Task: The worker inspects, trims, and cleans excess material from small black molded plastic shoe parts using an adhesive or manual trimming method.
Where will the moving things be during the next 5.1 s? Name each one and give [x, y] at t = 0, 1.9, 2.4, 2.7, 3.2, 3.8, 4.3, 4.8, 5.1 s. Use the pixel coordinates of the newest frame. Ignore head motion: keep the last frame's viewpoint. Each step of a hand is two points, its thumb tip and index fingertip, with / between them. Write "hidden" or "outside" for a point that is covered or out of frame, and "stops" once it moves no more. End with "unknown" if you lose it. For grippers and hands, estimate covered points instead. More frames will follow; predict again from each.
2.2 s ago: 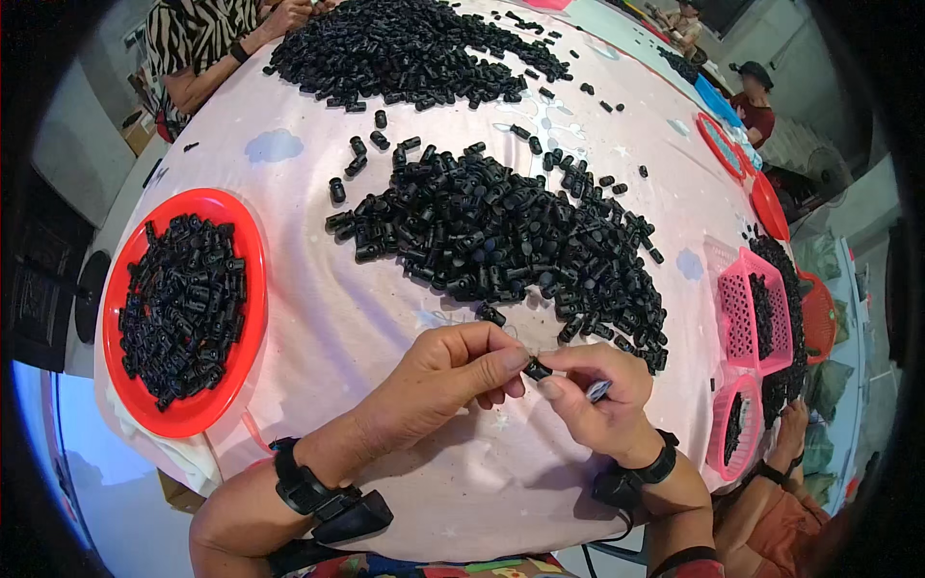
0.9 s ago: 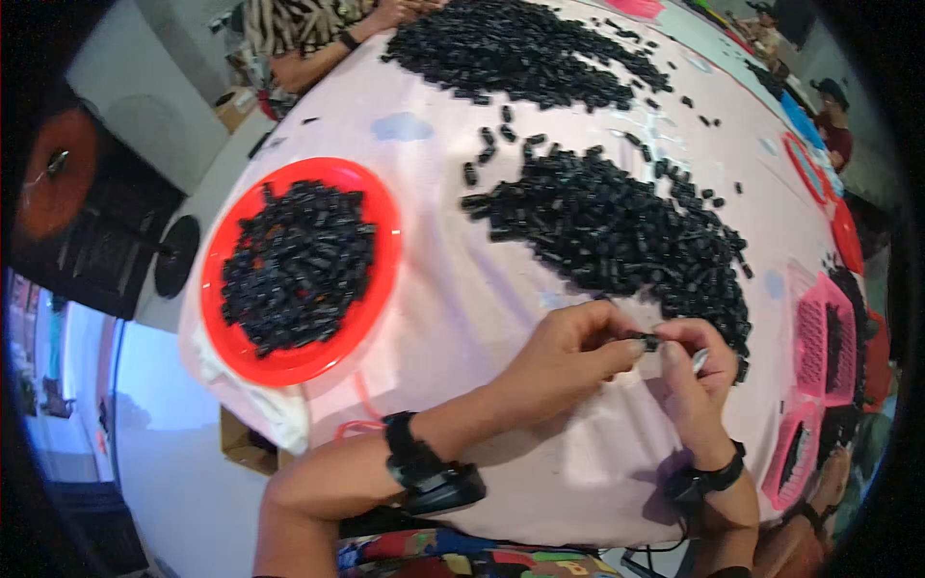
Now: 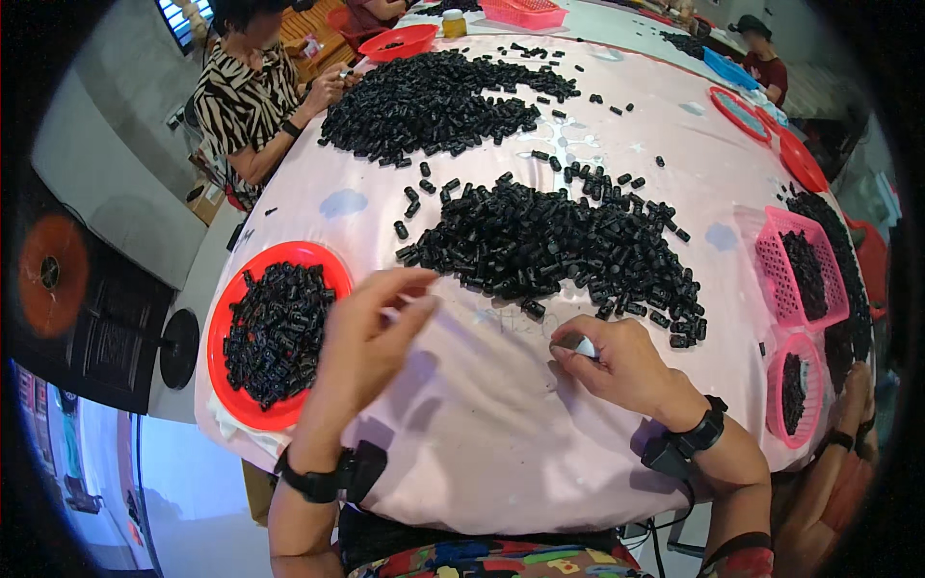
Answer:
small metal trimming knife: [578, 345] [590, 386] [611, 364] [612, 356] [614, 356] [616, 345] [616, 348] [611, 342] [609, 344]
left hand: [429, 304]/[428, 281] [539, 340]/[553, 331] [541, 336]/[553, 333] [551, 350]/[559, 338] [547, 350]/[558, 348] [543, 349]/[563, 346] [544, 343]/[561, 344] [545, 347]/[562, 347] [544, 349]/[562, 354]

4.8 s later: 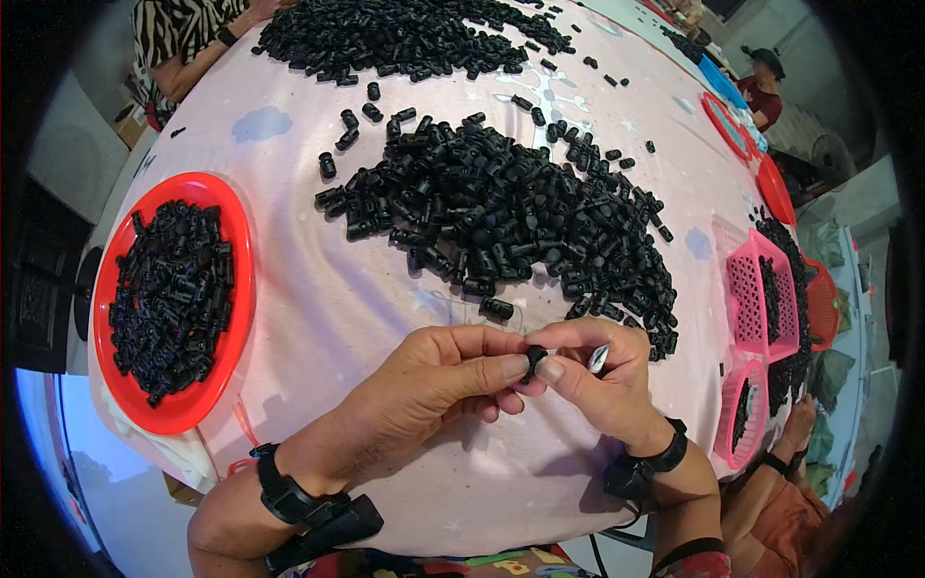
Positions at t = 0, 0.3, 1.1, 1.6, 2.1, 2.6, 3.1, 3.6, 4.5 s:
small black plastic shoe part: [533, 361] [529, 366] [527, 368] [528, 367] [529, 366] [530, 364] [527, 363] [531, 343] [527, 369]
small metal trimming knife: [597, 360] [594, 362] [557, 370] [557, 369] [556, 368] [554, 369] [574, 371] [597, 364] [560, 370]
left hand: [517, 358]/[532, 354] [514, 360]/[531, 362] [518, 359]/[539, 362] [515, 357]/[535, 358] [517, 357]/[538, 361] [520, 355]/[539, 359] [513, 355]/[530, 357] [507, 337]/[527, 331] [522, 363]/[539, 355]
right hand: [547, 365]/[534, 341] [542, 368]/[527, 344] [507, 414]/[533, 379] [508, 410]/[537, 374] [507, 410]/[543, 377] [505, 409]/[545, 375] [509, 404]/[540, 373] [542, 361]/[552, 333] [509, 415]/[551, 372]

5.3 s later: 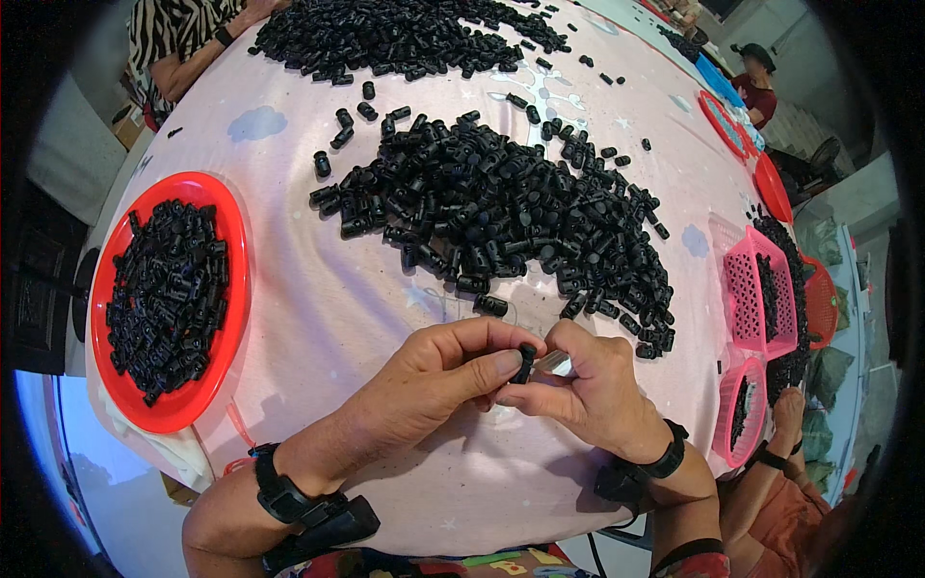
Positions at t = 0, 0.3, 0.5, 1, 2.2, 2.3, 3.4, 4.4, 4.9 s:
small metal trimming knife: [554, 363] [551, 362] [551, 363] [549, 366] [587, 365] [587, 365] [575, 378] [550, 373] [550, 373]
right hand: [504, 403]/[546, 364] [504, 401]/[543, 364] [505, 403]/[542, 361] [503, 405]/[538, 367] [533, 373]/[544, 348] [533, 374]/[545, 349] [510, 404]/[546, 373] [503, 413]/[537, 379] [503, 414]/[538, 378]

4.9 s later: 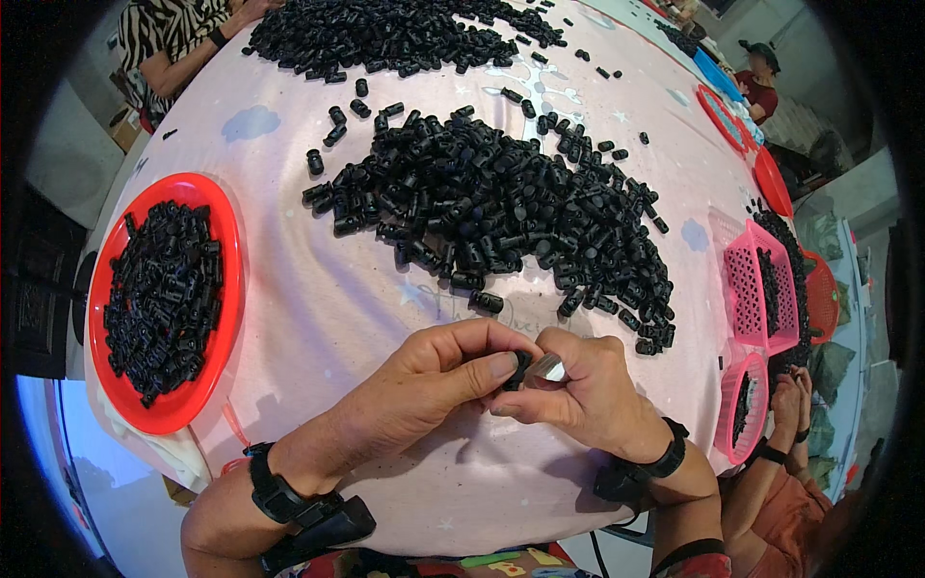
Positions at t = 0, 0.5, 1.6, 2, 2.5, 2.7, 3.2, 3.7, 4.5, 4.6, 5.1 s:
small metal trimming knife: [546, 370] [545, 370] [544, 367] [546, 367] [545, 367] [543, 369] [543, 371] [581, 365] [582, 361] [589, 359] [591, 357]
right hand: [498, 412]/[534, 375] [497, 411]/[534, 376] [497, 408]/[524, 369] [498, 409]/[525, 370] [498, 408]/[528, 370] [496, 407]/[525, 372] [495, 406]/[522, 372] [532, 370]/[522, 338] [531, 370]/[528, 347] [534, 365]/[531, 342] [539, 360]/[532, 332]

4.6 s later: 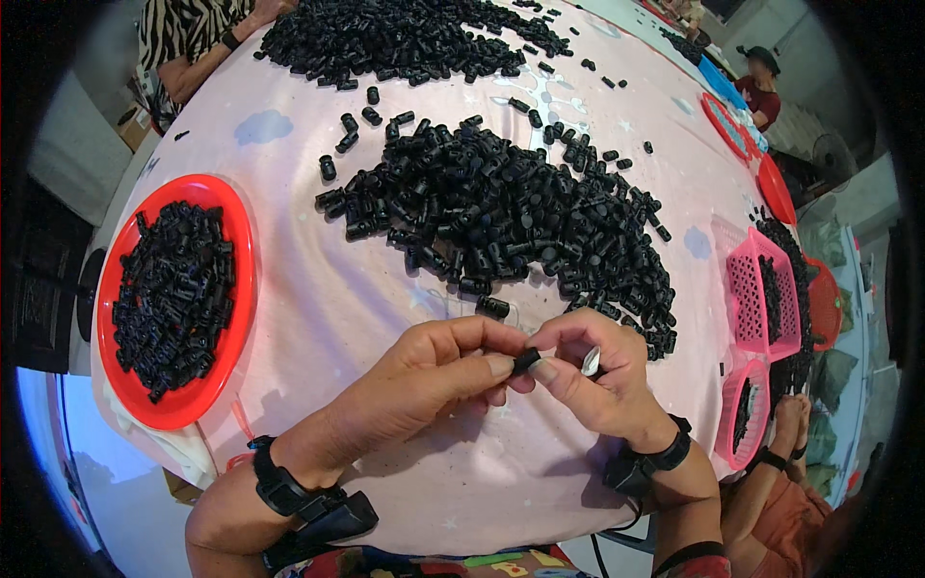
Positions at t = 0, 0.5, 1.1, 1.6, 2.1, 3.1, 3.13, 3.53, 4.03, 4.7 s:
small metal trimming knife: [591, 361] [593, 359] [554, 372] [552, 369] [546, 373] [591, 364] [590, 367] [583, 394] [567, 431] [566, 382]
right hand: [538, 367]/[536, 345] [543, 363]/[537, 335] [507, 406]/[538, 375] [504, 410]/[540, 370] [501, 406]/[532, 373] [536, 368]/[543, 336] [536, 370]/[544, 337] [523, 382]/[529, 341] [528, 386]/[531, 357] [505, 414]/[553, 385]

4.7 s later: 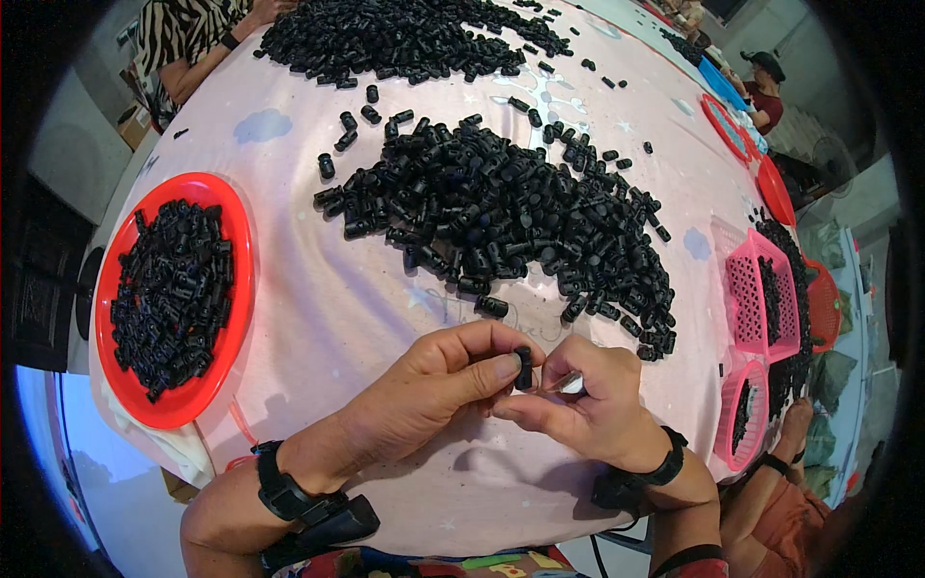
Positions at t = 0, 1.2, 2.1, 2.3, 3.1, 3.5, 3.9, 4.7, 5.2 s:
small metal trimming knife: [565, 383] [553, 369] [552, 369] [550, 370] [584, 375] [585, 373] [584, 390] [560, 373] [553, 368]
left hand: [515, 360]/[537, 357] [516, 360]/[543, 357] [519, 361]/[541, 360] [517, 364]/[539, 362] [513, 354]/[529, 351] [497, 333]/[523, 335] [502, 337]/[525, 338] [513, 353]/[540, 341] [512, 358]/[538, 345]
right hand: [503, 415]/[552, 385] [504, 410]/[549, 375] [504, 410]/[544, 375] [503, 411]/[539, 375] [538, 373]/[535, 346] [537, 375]/[531, 342] [525, 380]/[530, 340] [505, 406]/[541, 370] [503, 407]/[539, 370]

